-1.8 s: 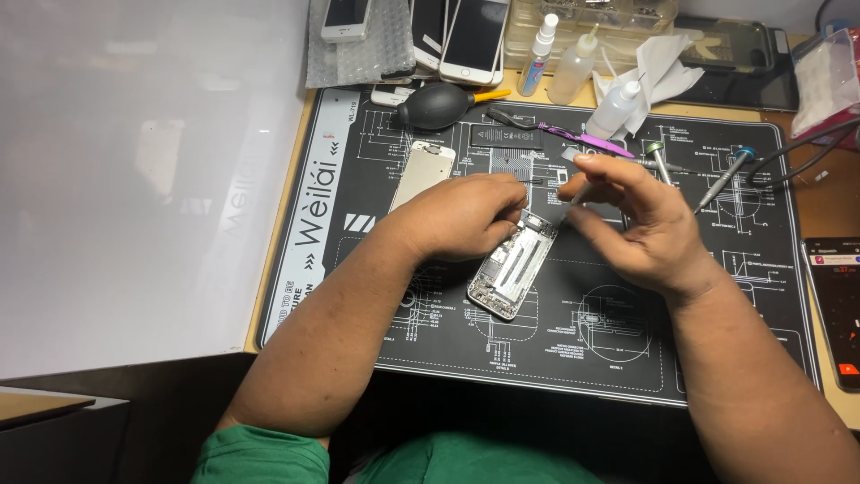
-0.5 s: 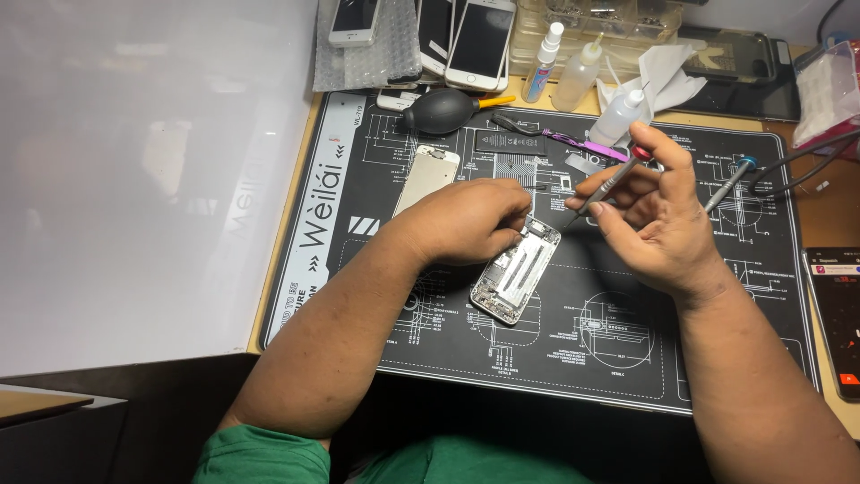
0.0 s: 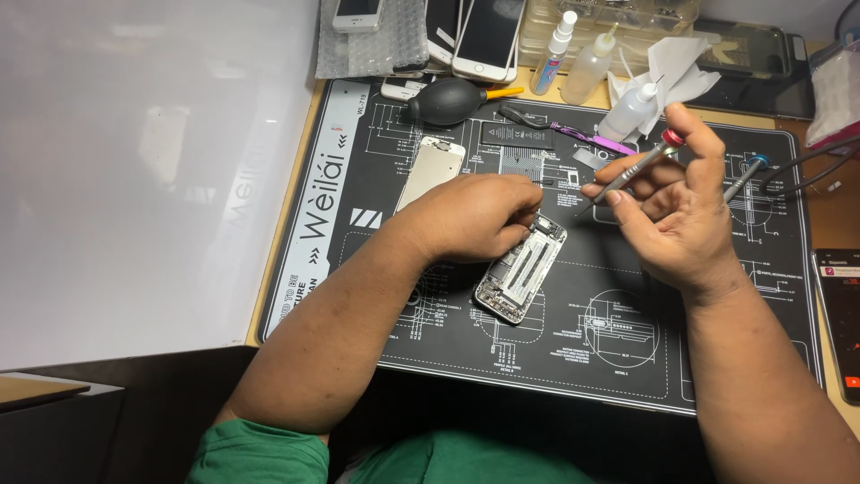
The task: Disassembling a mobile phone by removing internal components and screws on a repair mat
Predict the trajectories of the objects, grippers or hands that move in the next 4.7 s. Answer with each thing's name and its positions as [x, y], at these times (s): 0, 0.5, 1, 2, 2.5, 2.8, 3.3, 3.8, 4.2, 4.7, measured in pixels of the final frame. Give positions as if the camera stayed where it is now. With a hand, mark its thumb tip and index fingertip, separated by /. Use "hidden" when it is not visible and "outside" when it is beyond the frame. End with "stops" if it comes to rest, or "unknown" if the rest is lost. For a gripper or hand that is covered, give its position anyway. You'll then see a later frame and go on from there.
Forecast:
red-capped precision screwdriver: [629, 175] [699, 121] [635, 127] [616, 216] [610, 244] [607, 255] [618, 259] [661, 258] [662, 251] [663, 241]
open silver phone housing: [520, 270] [520, 270] [520, 270] [518, 269] [517, 265] [528, 263] [536, 257] stops
phone logic board: [504, 265] [504, 265] [504, 265] [504, 265] [502, 258] [519, 252] [540, 233] [550, 238] [540, 233] [536, 231]
left hand: [519, 228]/[517, 228] [510, 229]/[512, 229] [514, 230]/[514, 229] [508, 230]/[524, 216] [514, 223]/[519, 224] [543, 227]/[547, 221] [532, 312]/[528, 229] [511, 272]/[573, 220] [483, 271]/[525, 206] [476, 238]/[534, 184]
right hand: [614, 196]/[667, 116] [643, 161]/[663, 120] [597, 172]/[613, 111] [610, 251]/[597, 244] [602, 280]/[589, 258] [596, 277]/[596, 260] [604, 245]/[616, 225] [656, 245]/[654, 216] [602, 230]/[595, 208] [562, 256]/[559, 232]

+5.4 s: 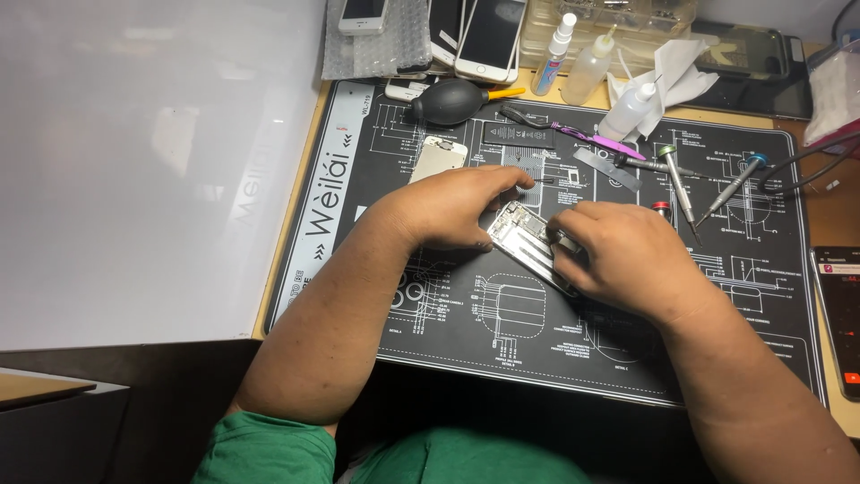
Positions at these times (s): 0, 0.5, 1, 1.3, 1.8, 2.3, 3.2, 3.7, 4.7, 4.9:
open silver phone housing: [539, 249] [538, 247] [538, 247] [538, 248] [538, 250] [536, 250] [539, 246] [533, 247] [505, 232] [505, 231]
left hand: [486, 249]/[529, 182] [484, 249]/[529, 177] [486, 250]/[530, 180] [486, 251]/[531, 181] [506, 250]/[533, 194] [505, 238]/[508, 230] [500, 218]/[498, 202] [481, 259]/[519, 196] [481, 253]/[507, 213] [483, 251]/[504, 218]
right hand: [557, 253]/[568, 234] [552, 253]/[561, 243] [557, 251]/[560, 228] [556, 250]/[559, 226] [559, 255]/[561, 234] [563, 259]/[566, 241] [566, 259]/[575, 251] [543, 259]/[549, 248] [502, 236]/[517, 239] [500, 235]/[513, 237]

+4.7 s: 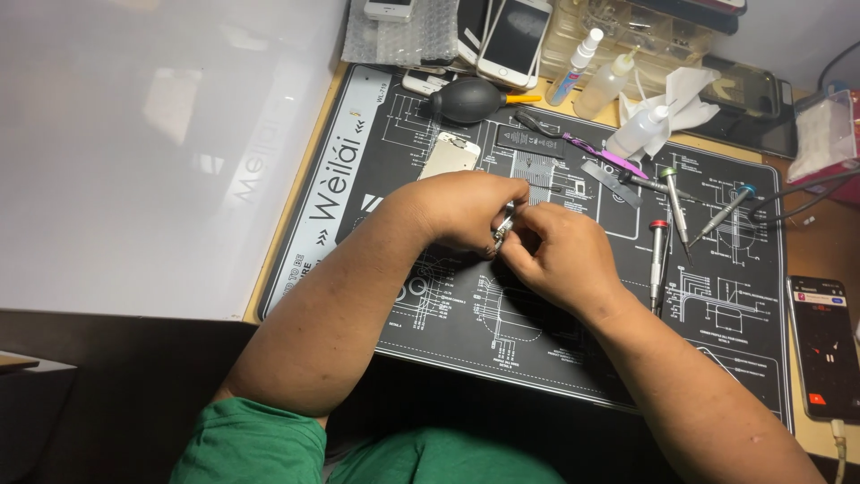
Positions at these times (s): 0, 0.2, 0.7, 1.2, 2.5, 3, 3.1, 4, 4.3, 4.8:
open silver phone housing: [511, 234] [510, 233] [509, 233] [506, 231] [527, 249] [533, 258] [537, 262] [549, 256] stops
phone logic board: hidden hidden hidden hidden [530, 225] [528, 230] [531, 231] [568, 175] [555, 191] [578, 175]
left hand: [485, 253]/[514, 216] [488, 251]/[510, 221] [491, 255]/[510, 222] [497, 263]/[515, 220] [487, 260]/[506, 231] [493, 261]/[501, 239] [497, 260]/[501, 243] [553, 170]/[547, 150] [558, 209]/[567, 175] [554, 179]/[559, 158]
right hand: [508, 238]/[522, 242] [506, 237]/[518, 239] [507, 235]/[522, 240] [506, 240]/[522, 243] [532, 245]/[542, 243] [534, 246]/[540, 241] [539, 241]/[544, 240] [591, 194]/[596, 186] [574, 203]/[578, 194] [593, 191]/[601, 180]

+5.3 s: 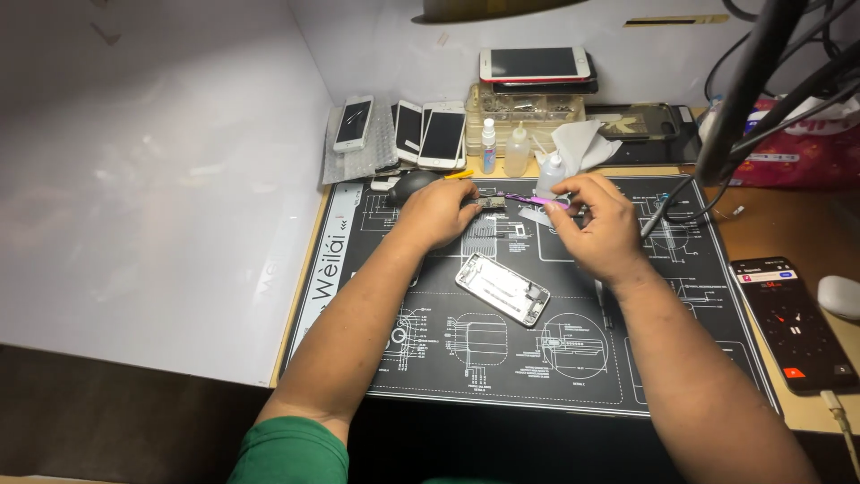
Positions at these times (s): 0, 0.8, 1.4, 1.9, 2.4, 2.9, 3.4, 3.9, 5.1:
clear needle-tip squeeze bottle: [550, 176] [550, 176] [550, 176] [550, 176] [550, 176] [550, 176] [550, 174] [563, 153] [544, 152]
right hand: [551, 204]/[554, 193] [555, 206]/[553, 203] [550, 211]/[550, 207] [549, 213]/[548, 211] [549, 214]/[548, 212] [571, 193]/[571, 189] [547, 190]/[570, 150] [555, 171]/[576, 147] [542, 170]/[561, 144]

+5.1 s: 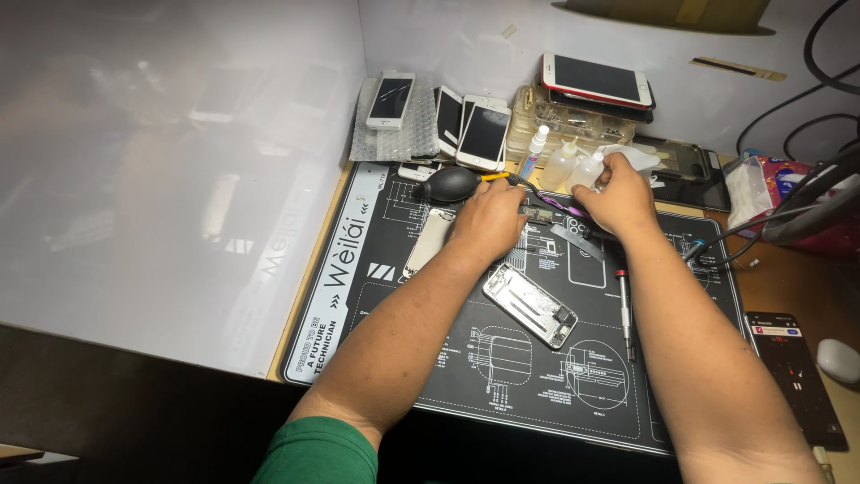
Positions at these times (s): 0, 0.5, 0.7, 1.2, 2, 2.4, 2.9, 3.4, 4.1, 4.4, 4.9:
left hand: [522, 220]/[520, 200] [519, 219]/[520, 197] [517, 218]/[518, 194] [519, 219]/[520, 205] [514, 216]/[521, 195] [499, 175]/[514, 162] [501, 215]/[508, 191] [502, 213]/[510, 191] [496, 208]/[503, 192] [518, 219]/[522, 203] [523, 218]/[522, 202]
right hand: [578, 191]/[601, 168] [592, 204]/[605, 191] [586, 231]/[585, 220] [582, 241]/[582, 229] [584, 247]/[586, 240] stops

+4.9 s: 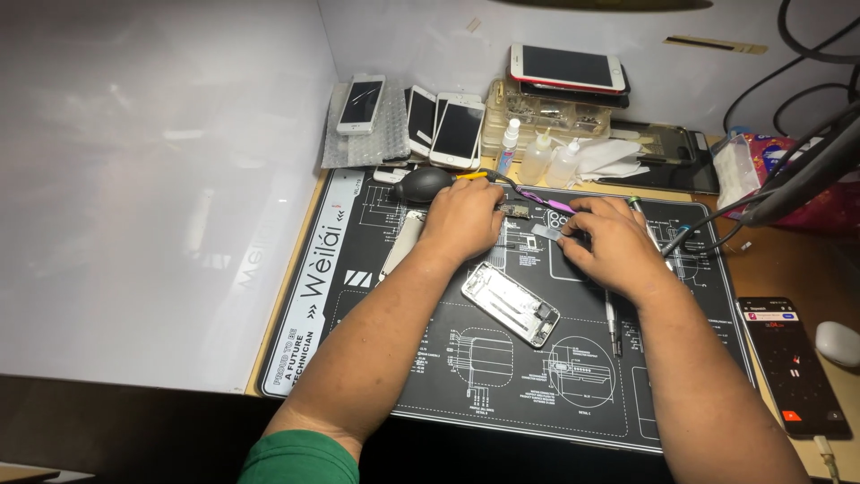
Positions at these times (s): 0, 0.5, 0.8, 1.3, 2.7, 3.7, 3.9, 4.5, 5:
open silver phone housing: [511, 304] [511, 304] [511, 304] [511, 304] [503, 290] [525, 248] [530, 243] [543, 222] [543, 215]
black rubber air blower with orange nozzle: [425, 184] [425, 184] [425, 184] [432, 184] [400, 193] stops
left hand: [500, 215]/[498, 199] [490, 214]/[494, 169] [478, 197]/[487, 173] [433, 197]/[417, 173] [495, 322]/[503, 274] [508, 196]/[532, 220] [507, 191]/[530, 217] [499, 261]/[522, 187] [507, 247]/[523, 180]
right hand: [564, 244]/[568, 235] [564, 244]/[569, 237] [564, 244]/[569, 235] [560, 238]/[566, 230] [560, 232]/[567, 223] [573, 225]/[568, 231] [579, 224]/[573, 231] [593, 210]/[589, 216] [595, 210]/[592, 216]

